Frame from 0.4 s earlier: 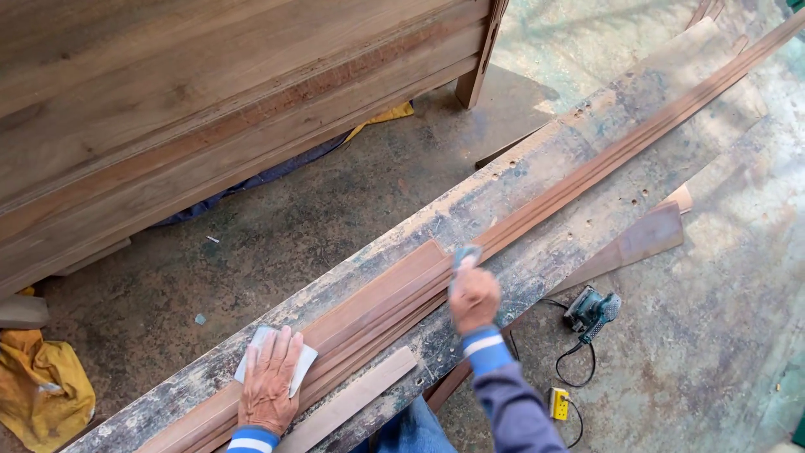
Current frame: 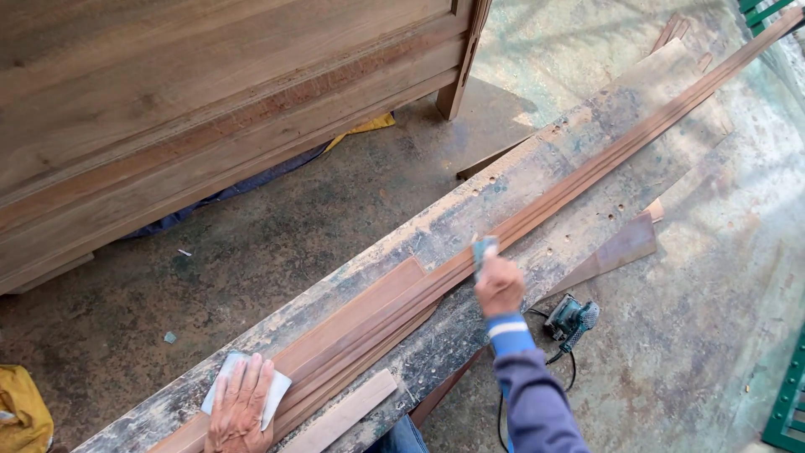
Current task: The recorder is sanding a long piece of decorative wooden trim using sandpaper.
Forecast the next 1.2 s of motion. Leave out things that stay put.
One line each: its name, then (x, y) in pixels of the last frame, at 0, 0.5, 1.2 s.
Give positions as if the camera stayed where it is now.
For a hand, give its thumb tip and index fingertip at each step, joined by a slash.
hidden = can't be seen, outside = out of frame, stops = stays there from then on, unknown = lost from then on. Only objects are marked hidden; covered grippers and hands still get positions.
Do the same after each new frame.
small folded blue-grey sandpaper: (484, 250) (512, 228) (407, 312)
right hand: (478, 264)/(480, 278) (503, 239)/(500, 256) (411, 324)/(410, 335)

